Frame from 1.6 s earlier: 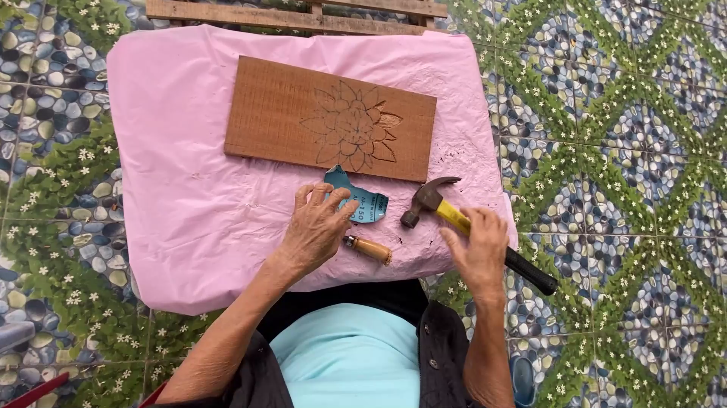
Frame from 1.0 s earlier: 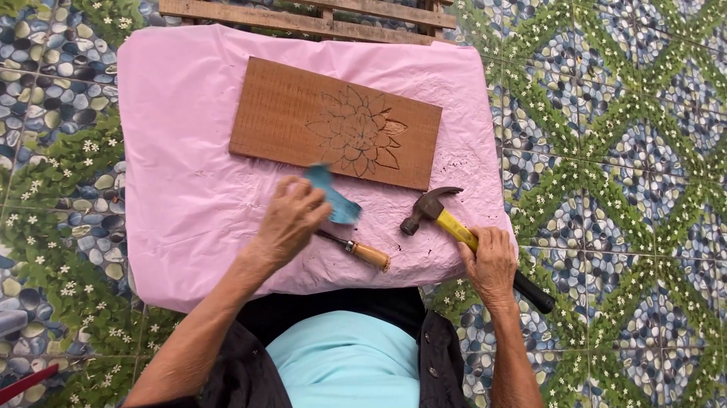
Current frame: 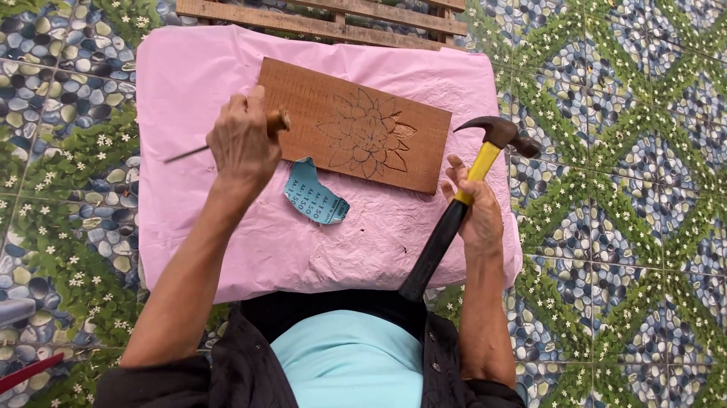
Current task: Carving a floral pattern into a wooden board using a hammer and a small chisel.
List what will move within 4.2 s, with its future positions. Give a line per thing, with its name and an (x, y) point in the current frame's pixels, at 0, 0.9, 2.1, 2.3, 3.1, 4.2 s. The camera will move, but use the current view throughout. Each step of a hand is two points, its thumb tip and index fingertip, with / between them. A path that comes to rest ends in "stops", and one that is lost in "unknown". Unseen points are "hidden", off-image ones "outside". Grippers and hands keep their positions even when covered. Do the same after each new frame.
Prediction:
claw hammer with yellow and black handle: (470, 187) (461, 197) (446, 254) (442, 261) stops
small chisel with wooden handle: (233, 138) (241, 167) (323, 178) (340, 153) (325, 204) (371, 139)
scrap of blue sandpaper: (312, 195) (312, 195) (312, 195) (312, 195) (354, 181) (351, 184)
wooden board with carved flower: (345, 126) (349, 143) (351, 153) stops
left hand: (270, 128)/(261, 99) (283, 161)/(266, 148) (365, 178)/(357, 161) (371, 160)/(367, 151) (351, 220)/(361, 206) (356, 114)/(368, 105)
right hand: (459, 185)/(464, 181) (451, 190)/(447, 187) (431, 255)/(431, 249) (424, 276)/(448, 242) (429, 274)/(452, 242) (429, 273)/(451, 239)

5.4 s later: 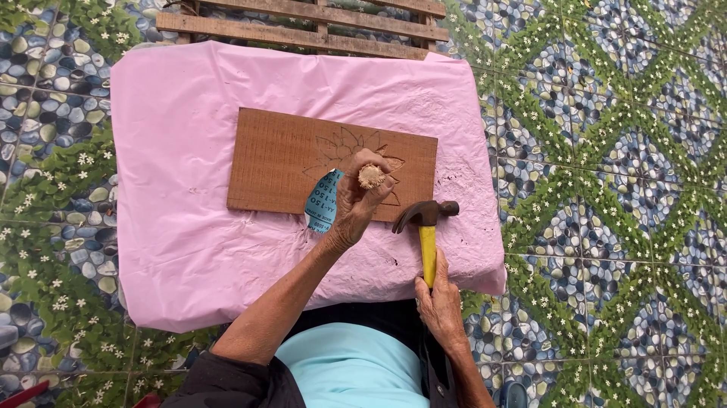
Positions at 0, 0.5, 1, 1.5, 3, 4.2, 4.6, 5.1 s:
claw hammer with yellow and black handle: (428, 266) (461, 271) (492, 261) (563, 266) (618, 218) (615, 234) (494, 234) (500, 249)
small chisel with wooden handle: (369, 178) (398, 195) (410, 187) (406, 172) (407, 156) (409, 171) (402, 166) (388, 164)
left hand: (392, 178)/(387, 172) (409, 198)/(408, 192) (422, 188)/(410, 186) (418, 175)/(403, 175) (428, 153)/(406, 162) (434, 170)/(414, 174) (425, 166)/(412, 170) (417, 159)/(397, 171)
right hand: (420, 280)/(441, 246) (442, 280)/(446, 248) (487, 284)/(466, 263) (537, 293)/(510, 293) (591, 263)/(553, 242) (556, 275)/(537, 265) (483, 255)/(473, 262) (477, 276)/(469, 274)

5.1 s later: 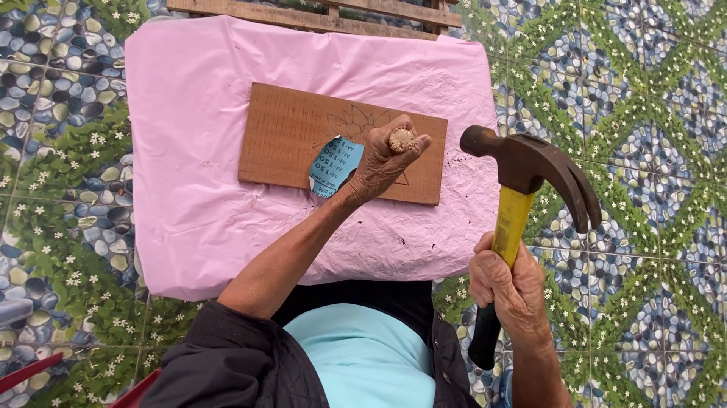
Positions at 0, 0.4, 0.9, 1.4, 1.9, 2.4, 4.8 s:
claw hammer with yellow and black handle: (509, 229) (507, 231) (561, 224) (611, 233) (648, 244) (518, 239) (398, 235)
small chisel with wooden handle: (399, 143) (402, 146) (414, 154) (417, 148) (418, 150) (399, 146) (115, 228)
left hand: (429, 138)/(407, 150) (428, 143)/(407, 152) (438, 149)/(415, 157) (437, 144)/(420, 151) (441, 148)/(421, 150) (426, 140)/(406, 151) (159, 197)/(149, 179)
right hand: (485, 255)/(477, 254) (483, 256)/(474, 255) (516, 253)/(504, 251) (558, 263)/(542, 251) (584, 270)/(566, 266) (504, 258)/(494, 252) (528, 180)/(531, 173)

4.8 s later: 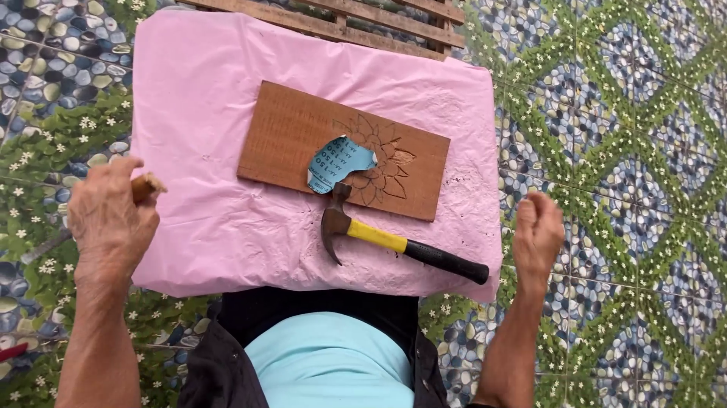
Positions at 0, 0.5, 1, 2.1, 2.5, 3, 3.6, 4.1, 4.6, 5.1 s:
claw hammer with yellow and black handle: (392, 241) (392, 241) (392, 241) (410, 255) (455, 263) (453, 262) (451, 261) (590, 251) (711, 279) (544, 245)
small chisel with wooden handle: (100, 215) (117, 210) (143, 194) (345, 134) (395, 151) (431, 162) (455, 172) stops
small table with pink cover: (316, 163) (320, 166) (344, 168) (346, 157) stops
left hand: (150, 188)/(141, 168) (156, 191)/(146, 163) (183, 177)/(174, 149) (361, 104)/(350, 113) (407, 132)/(407, 132) (452, 165)/(444, 163) (473, 186)/(461, 180) (470, 182)/(459, 171) (469, 180)/(448, 171) (468, 179)/(452, 170)
right hand: (521, 203)/(525, 196) (486, 225)/(479, 231) (495, 237)/(489, 245) (411, 274)/(420, 263) (441, 278)/(434, 281) (437, 277)/(430, 282) (433, 279)/(429, 273) (526, 277)/(526, 255) (612, 306)/(606, 286) (522, 283)/(508, 265)

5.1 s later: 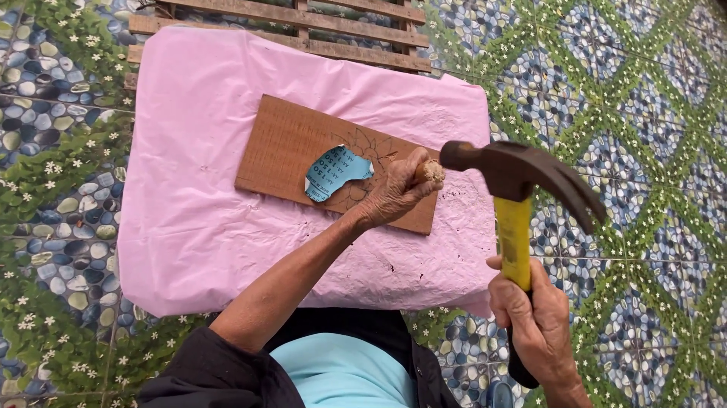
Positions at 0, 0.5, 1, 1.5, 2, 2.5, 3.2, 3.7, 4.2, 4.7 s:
claw hammer with yellow and black handle: (515, 249) (515, 249) (510, 245) (508, 247) (510, 238) (467, 267) (460, 271) (598, 269) (668, 260) (627, 221)
small chisel with wooden handle: (425, 173) (428, 175) (426, 173) (424, 174) (420, 173) (405, 164) (412, 175) (423, 178) (424, 173) (422, 171)
left hand: (442, 183)/(425, 176) (443, 184)/(425, 175) (445, 182)/(427, 175) (443, 183)/(422, 176) (439, 183)/(416, 175) (429, 170)/(412, 168) (434, 184)/(412, 177) (444, 192)/(424, 181) (443, 184)/(425, 177) (441, 184)/(420, 175)
right hand: (506, 282)/(491, 265) (517, 279)/(495, 262) (513, 278)/(495, 265) (511, 276)/(488, 261) (512, 268)/(494, 255) (465, 283)/(448, 270) (457, 284)/(443, 273) (544, 288)/(536, 269) (616, 288)/(594, 264) (591, 267)/(569, 247)

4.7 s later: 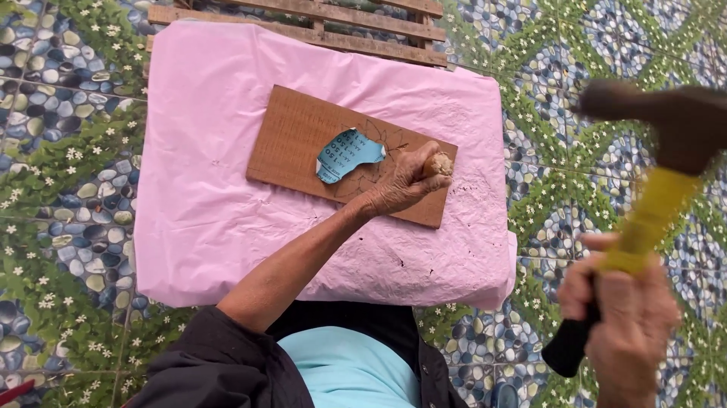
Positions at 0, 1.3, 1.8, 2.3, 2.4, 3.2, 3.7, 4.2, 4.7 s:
claw hammer with yellow and black handle: (645, 221) (501, 264) (499, 265) (551, 250) (512, 240) (512, 253) (536, 247) (516, 242) (530, 253)
small chisel with wooden handle: (433, 167) (424, 168) (422, 173) (426, 174) (426, 173) (423, 177) stops
right hand: (604, 267)/(582, 247) (500, 281)/(477, 272) (498, 283)/(475, 272) (535, 275)/(523, 265) (513, 272)/(501, 259) (506, 276)/(487, 266) (532, 280)/(512, 265) (521, 272)/(507, 257) (523, 280)/(502, 268)

